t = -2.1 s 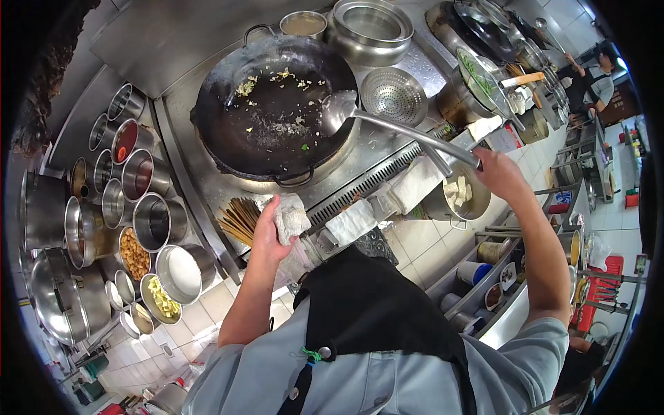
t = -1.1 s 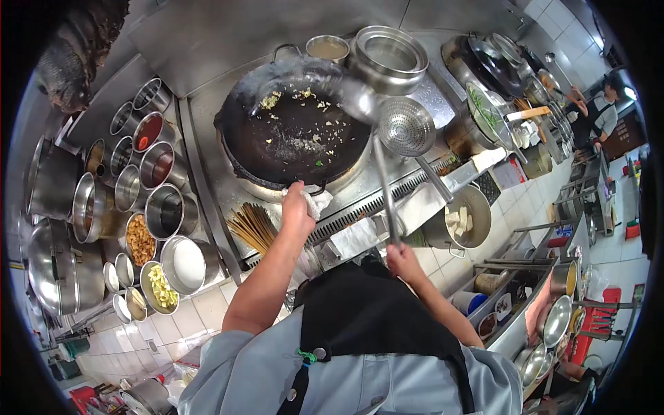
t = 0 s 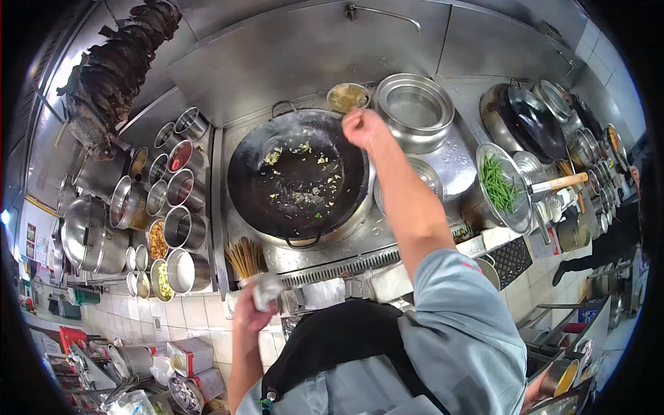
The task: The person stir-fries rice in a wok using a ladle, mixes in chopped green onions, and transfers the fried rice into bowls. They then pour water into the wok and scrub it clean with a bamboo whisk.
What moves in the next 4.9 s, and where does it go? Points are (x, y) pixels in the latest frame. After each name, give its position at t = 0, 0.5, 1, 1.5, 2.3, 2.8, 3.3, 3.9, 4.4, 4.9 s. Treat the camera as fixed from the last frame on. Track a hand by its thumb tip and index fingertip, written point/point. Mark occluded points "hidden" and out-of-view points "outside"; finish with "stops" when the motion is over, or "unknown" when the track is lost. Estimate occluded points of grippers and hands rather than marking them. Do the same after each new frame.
long steel ladle: (360, 108) (430, 128) (414, 177) (418, 173) (435, 133) (416, 145) (423, 124) (417, 196) (352, 313) (347, 321)
white folded cloth: (267, 290) (268, 327) (269, 347) (249, 363) (309, 255) (282, 288) (258, 358) (231, 302) stops
left hand: (250, 279)/(264, 279) (257, 355)/(262, 358) (278, 349)/(267, 346) (233, 357)/(245, 354) (294, 237)/(308, 236) (259, 276)/(280, 271) (243, 362)/(249, 349) (234, 297)/(236, 296) (237, 300)/(235, 299) (238, 300)/(236, 298)
right hand: (350, 108)/(359, 111) (421, 142)/(419, 144) (443, 211)/(431, 207) (406, 253)/(411, 246) (451, 145)/(451, 147) (431, 176)/(424, 177) (434, 125)/(438, 129) (454, 214)/(444, 214) (386, 349)/(374, 353) (375, 367)/(361, 368)

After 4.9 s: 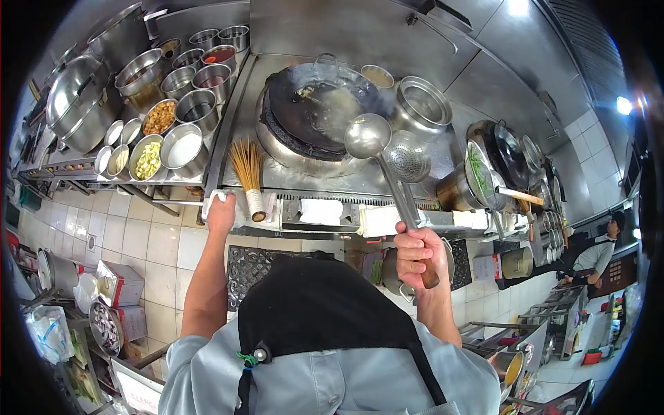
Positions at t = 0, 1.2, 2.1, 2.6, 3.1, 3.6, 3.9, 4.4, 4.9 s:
long steel ladle: (392, 187) (442, 115) (353, 141) stops
white folded cloth: (214, 201) hidden (230, 286) (203, 304) (224, 330) (218, 358) (209, 377) (207, 393) (207, 405)
left hand: (231, 194)/(223, 197) (269, 281)/(275, 287) (213, 279)/(219, 269) (222, 345)/(176, 324) (232, 340)/(217, 329) outside outside outside outside
right hand: (414, 230)/(406, 226) (454, 123)/(452, 122) (366, 137)/(364, 117) (222, 307)/(208, 295) (244, 343)/(226, 339) (238, 364)/(227, 358) (225, 383)/(218, 376) (219, 398)/(214, 390) (221, 408)/(216, 401)

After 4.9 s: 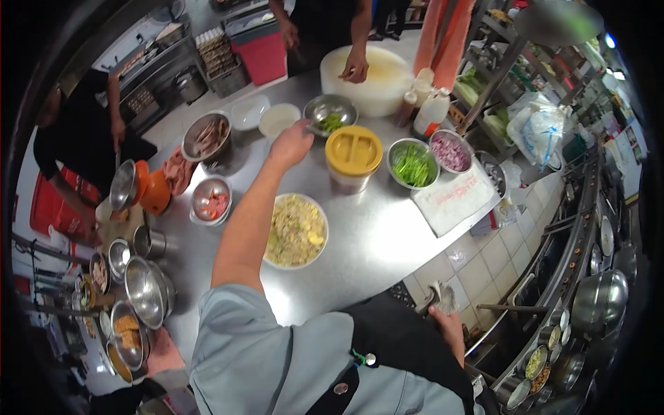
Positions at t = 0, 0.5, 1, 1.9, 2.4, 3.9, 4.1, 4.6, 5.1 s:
white folded cloth: (443, 298) (421, 286) (437, 299) (445, 353) (437, 403) outside outside outside outside
bamboo wok whisk: (463, 414) (463, 414) (463, 414) (463, 414) (463, 414) outside outside outside outside
left hand: (309, 140)/(306, 128) (211, 188)/(198, 176) (224, 159)/(217, 147) (457, 333)/(453, 345) (456, 394)/(448, 398) outside outside outside outside
right hand: (433, 309)/(434, 302) (415, 300)/(413, 287) (427, 309)/(427, 298) (449, 363)/(457, 351) (445, 414)/(457, 402) outside outside outside outside

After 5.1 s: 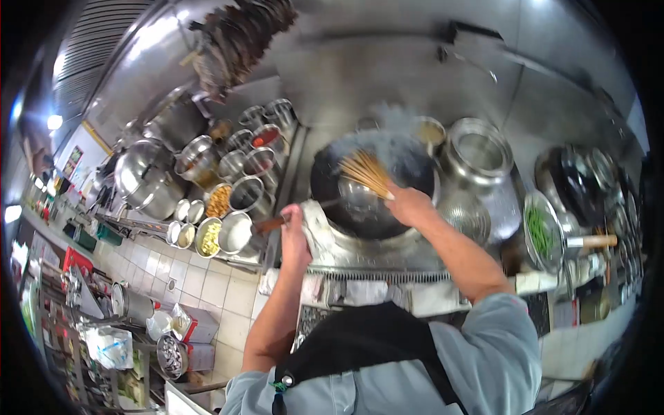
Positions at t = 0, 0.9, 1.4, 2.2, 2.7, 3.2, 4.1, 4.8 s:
long steel ladle: (322, 205) (324, 208) (328, 208) (315, 233) (325, 237) (331, 218) (297, 237) (299, 243)
white folded cloth: (315, 228) (314, 220) (333, 234) (299, 281) (317, 275) (340, 244) (284, 257) (275, 269)
bamboo wok whisk: (370, 176) (367, 177) (370, 197) (354, 201) (359, 204) (359, 199) (378, 197) (389, 192)
left hand: (296, 209)/(300, 208) (297, 201)/(301, 201) (317, 214)/(315, 211) (294, 262)/(293, 262) (314, 256)/(308, 244) (335, 220)/(333, 220) (268, 247)/(278, 244) (266, 263)/(275, 258)
right hand: (390, 204)/(388, 189) (385, 191)/(387, 186) (395, 216)/(392, 206) (377, 220)/(377, 210) (381, 225)/(381, 209) (384, 222)/(385, 214) (406, 215)/(405, 202) (413, 198)/(411, 203)

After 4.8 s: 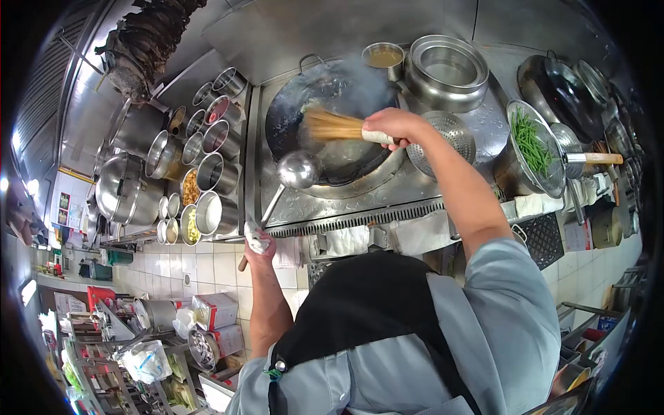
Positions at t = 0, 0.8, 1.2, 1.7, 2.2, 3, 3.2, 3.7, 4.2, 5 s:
long steel ladle: (273, 204) (270, 204) (266, 205) (257, 234) (266, 234) stops
white folded cloth: (256, 237) (258, 238) (255, 244) (247, 270) (264, 266) (329, 198) (325, 203) (264, 266) (275, 244) (274, 243)
bamboo wok whisk: (345, 128) (349, 156) (341, 125) (343, 128) (291, 140) (362, 133) (336, 104) (328, 107) (323, 98) (317, 154)
left hand: (246, 233)/(252, 226) (250, 233)/(254, 225) (244, 239)/(251, 234) (233, 268)/(239, 261) (248, 260)/(257, 254) (311, 174)/(321, 181) (309, 180)/(320, 187) (248, 262)/(261, 253) (278, 233)/(268, 236) (277, 234)/(268, 237)
right hand: (365, 128)/(367, 134) (369, 148)/(375, 162) (361, 128)/(363, 140) (374, 147)/(376, 142) (308, 160)/(311, 148) (386, 139)/(387, 133) (347, 118)/(353, 113) (343, 117)/(347, 109) (333, 121)/(339, 112) (337, 155)/(346, 148)

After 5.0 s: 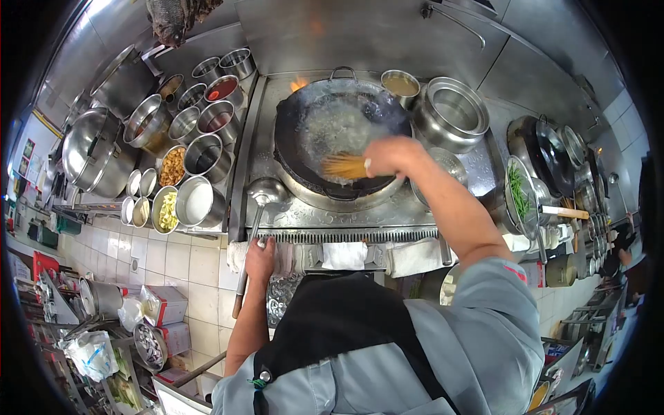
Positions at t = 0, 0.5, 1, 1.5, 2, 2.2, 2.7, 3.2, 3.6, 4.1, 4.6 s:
large black wok: (343, 137) (343, 137) (343, 137) (343, 137) (346, 137) (350, 141) (350, 140) (326, 131) (306, 134) (347, 141) (349, 145)
white folded cloth: (266, 247) (266, 247) (266, 247) (295, 237) (347, 206) (352, 217) (343, 228) (327, 233) (311, 242) (341, 213) (299, 291)
bamboo wok whisk: (350, 166) (354, 141) (365, 109) (385, 173) (460, 153) (474, 179) (463, 177) (450, 177) (443, 175) (464, 178) (339, 220)
left hand: (273, 239)/(257, 239) (272, 239)/(256, 240) (273, 239)/(257, 242) (286, 221)/(292, 220) (338, 186)/(341, 184) (343, 199)/(347, 194) (331, 209)/(338, 208) (314, 214)/(323, 213) (303, 223)/(314, 222) (330, 194)/(332, 191) (283, 274)/(303, 270)
right hand: (373, 172)/(378, 167) (369, 148)/(376, 151) (373, 136)/(379, 125) (408, 192)/(402, 180) (476, 180)/(473, 168) (485, 205)/(483, 194) (480, 207)/(478, 195) (469, 206)/(470, 193) (465, 208)/(468, 193) (481, 210)/(481, 195) (384, 231)/(370, 220)

